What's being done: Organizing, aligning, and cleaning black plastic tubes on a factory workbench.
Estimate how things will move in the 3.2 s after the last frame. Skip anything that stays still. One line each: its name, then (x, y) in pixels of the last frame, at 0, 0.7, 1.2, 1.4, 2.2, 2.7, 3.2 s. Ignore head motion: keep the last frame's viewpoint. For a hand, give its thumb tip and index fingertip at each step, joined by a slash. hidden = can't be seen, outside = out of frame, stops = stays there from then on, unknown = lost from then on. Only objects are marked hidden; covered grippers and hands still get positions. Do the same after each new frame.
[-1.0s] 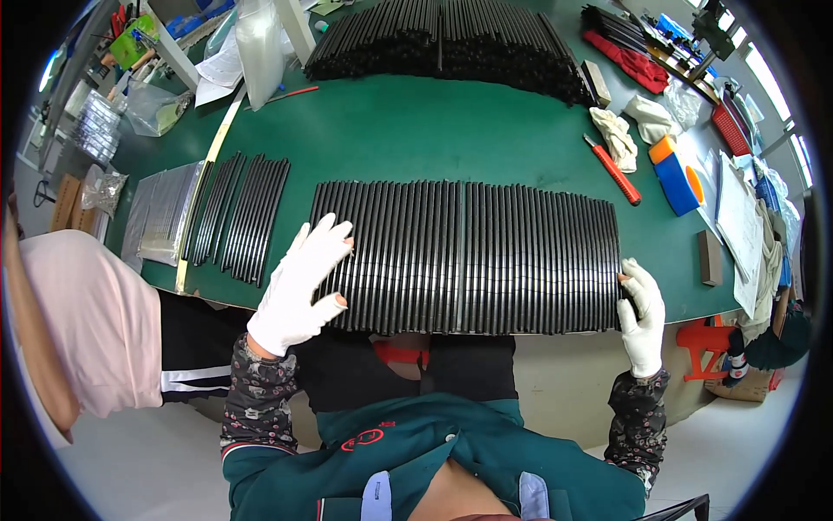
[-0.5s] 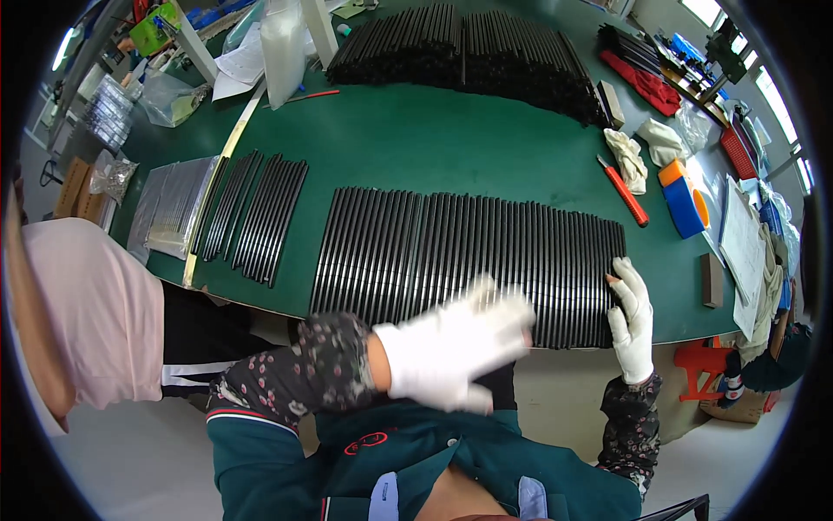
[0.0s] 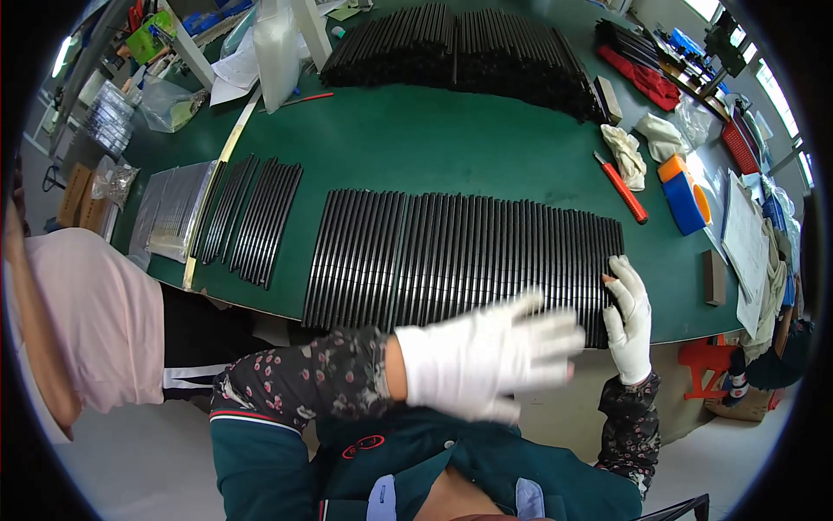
row of black plastic tubes: (465, 266) (493, 270) (500, 272) (496, 270) (493, 270) (487, 270) (478, 269)
black plastic tube: hidden (610, 272) (614, 276) (615, 275) (624, 275) stops
left hand: (506, 418)/(569, 369) (296, 288)/(308, 238) (297, 292)/(315, 239) (298, 293)/(316, 242) (305, 293)/(322, 243) (303, 297)/(320, 244) (306, 302)/(324, 251)
right hand: (608, 310)/(609, 280) (621, 314)/(621, 305) (610, 322)/(614, 317) (613, 316)/(619, 313) (611, 322)/(613, 311) (616, 320)/(608, 307) (610, 325)/(610, 319)

